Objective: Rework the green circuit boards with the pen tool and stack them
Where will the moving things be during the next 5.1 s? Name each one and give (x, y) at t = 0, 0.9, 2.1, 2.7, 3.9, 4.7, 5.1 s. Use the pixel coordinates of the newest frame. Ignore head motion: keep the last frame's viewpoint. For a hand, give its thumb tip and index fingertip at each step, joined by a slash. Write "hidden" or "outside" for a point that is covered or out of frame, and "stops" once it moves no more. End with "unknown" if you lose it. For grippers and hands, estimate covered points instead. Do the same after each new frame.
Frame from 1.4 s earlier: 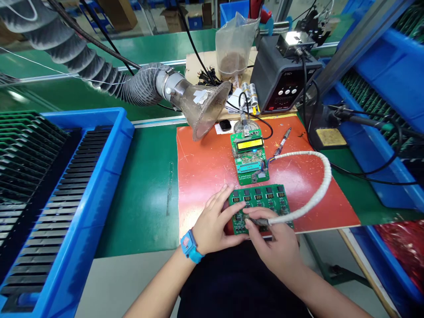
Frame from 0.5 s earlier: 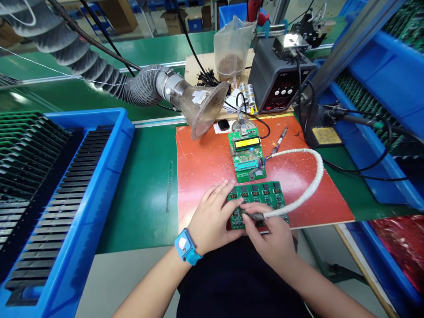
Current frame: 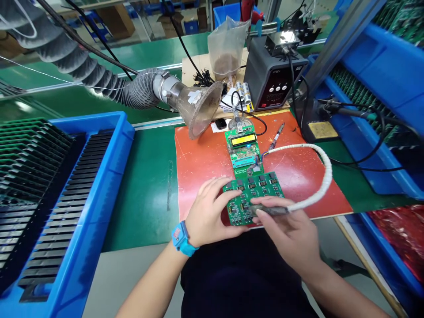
pen probe tool with white wrapped cable: (276, 211) (300, 199) (302, 200) (302, 201) (302, 200) (305, 199) (290, 201)
green circuit board panel: (254, 198) (194, 184) stops
left hand: (245, 227)/(240, 192) (231, 223)/(234, 199) (237, 228)/(232, 206) (239, 226)/(241, 203) (237, 223)/(241, 203) stops
right hand: (262, 211)/(263, 204) (289, 200)/(288, 191) (288, 202)/(290, 197) (288, 202)/(289, 197) (288, 202)/(288, 197) (293, 200)/(291, 193) (280, 203)/(278, 196)

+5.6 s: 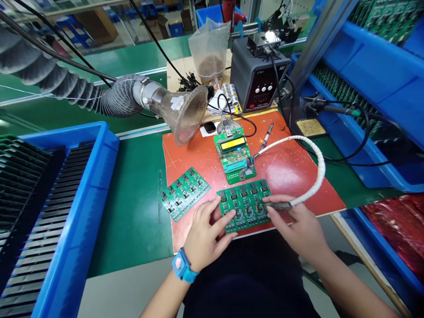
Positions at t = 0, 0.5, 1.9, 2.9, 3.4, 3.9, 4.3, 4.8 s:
pen probe tool with white wrapped cable: (280, 206) (279, 205) (279, 203) (279, 203) (284, 204) (270, 209) stops
left hand: (230, 231)/(235, 212) (233, 231)/(234, 212) (258, 232)/(255, 202) (253, 228)/(254, 204) (239, 232)/(233, 201) stops
right hand: (269, 208)/(268, 201) (269, 208)/(268, 200) (269, 207)/(267, 200) (268, 206)/(267, 199) (270, 206)/(270, 196) (260, 211)/(258, 203) stops

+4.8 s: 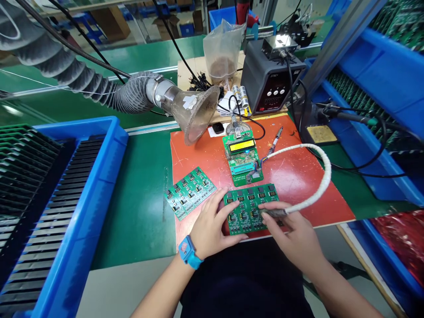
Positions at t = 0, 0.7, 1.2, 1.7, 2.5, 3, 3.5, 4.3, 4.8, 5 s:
pen probe tool with white wrapped cable: (276, 213) (276, 212) (276, 212) (276, 212) (278, 212) (268, 217) (264, 217) stops
left hand: (244, 235)/(239, 202) (246, 238)/(229, 192) stops
right hand: (265, 214)/(263, 208) (265, 214)/(263, 209) (265, 214)/(265, 209) (265, 214)/(264, 208) (265, 214)/(264, 207) (257, 217)/(255, 211) (254, 217)/(251, 211) stops

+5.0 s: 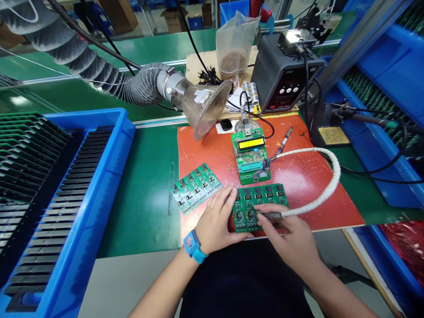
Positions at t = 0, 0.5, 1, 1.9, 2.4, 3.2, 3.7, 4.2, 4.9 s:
pen probe tool with white wrapped cable: (272, 216) (272, 215) (272, 215) (273, 215) (263, 218) (259, 217) stops
right hand: (261, 216)/(259, 211) (261, 214)/(259, 211) (261, 215)/(257, 210) (262, 215)/(260, 211) (252, 218)/(250, 214) stops

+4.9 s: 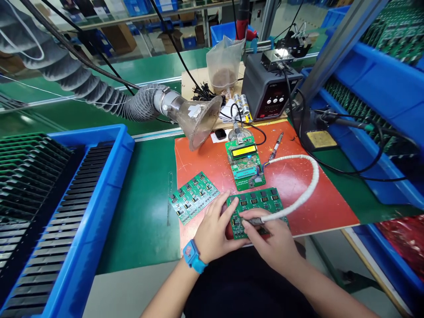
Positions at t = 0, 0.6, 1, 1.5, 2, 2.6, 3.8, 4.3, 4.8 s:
pen probe tool with white wrapped cable: (254, 221) (253, 221) (254, 222) (304, 217) (302, 210) (298, 211) stops
green circuit board panel: (256, 211) (256, 212) (257, 212) (239, 208) (193, 198) stops
left hand: (247, 239)/(239, 199) (245, 235)/(240, 199) (246, 235)/(241, 200) (227, 235)/(213, 194) (206, 222)/(190, 193) (238, 240)/(237, 215) (256, 252)/(246, 211) (253, 234)/(256, 212) (253, 234)/(254, 212)
right hand: (247, 222)/(243, 219) (247, 222)/(243, 219) (247, 221)/(243, 219) (286, 216)/(284, 209) (292, 211)/(290, 204) (287, 212)/(286, 205) stops

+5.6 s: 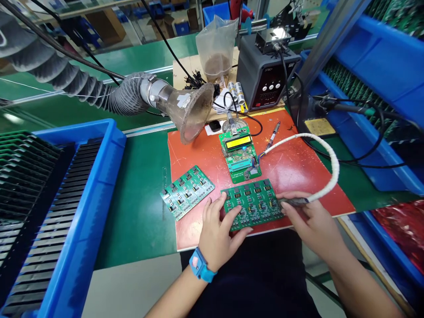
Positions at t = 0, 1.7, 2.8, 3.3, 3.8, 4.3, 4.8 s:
pen probe tool with white wrapped cable: (296, 202) (282, 203) (282, 203) (282, 203) (282, 203) (283, 203) (277, 208)
right hand: (282, 203)/(281, 197) (272, 206)/(269, 200) (272, 206)/(270, 200) (272, 205)/(270, 200) (272, 206)/(270, 200) (272, 206)/(270, 200) (266, 210)/(264, 204)

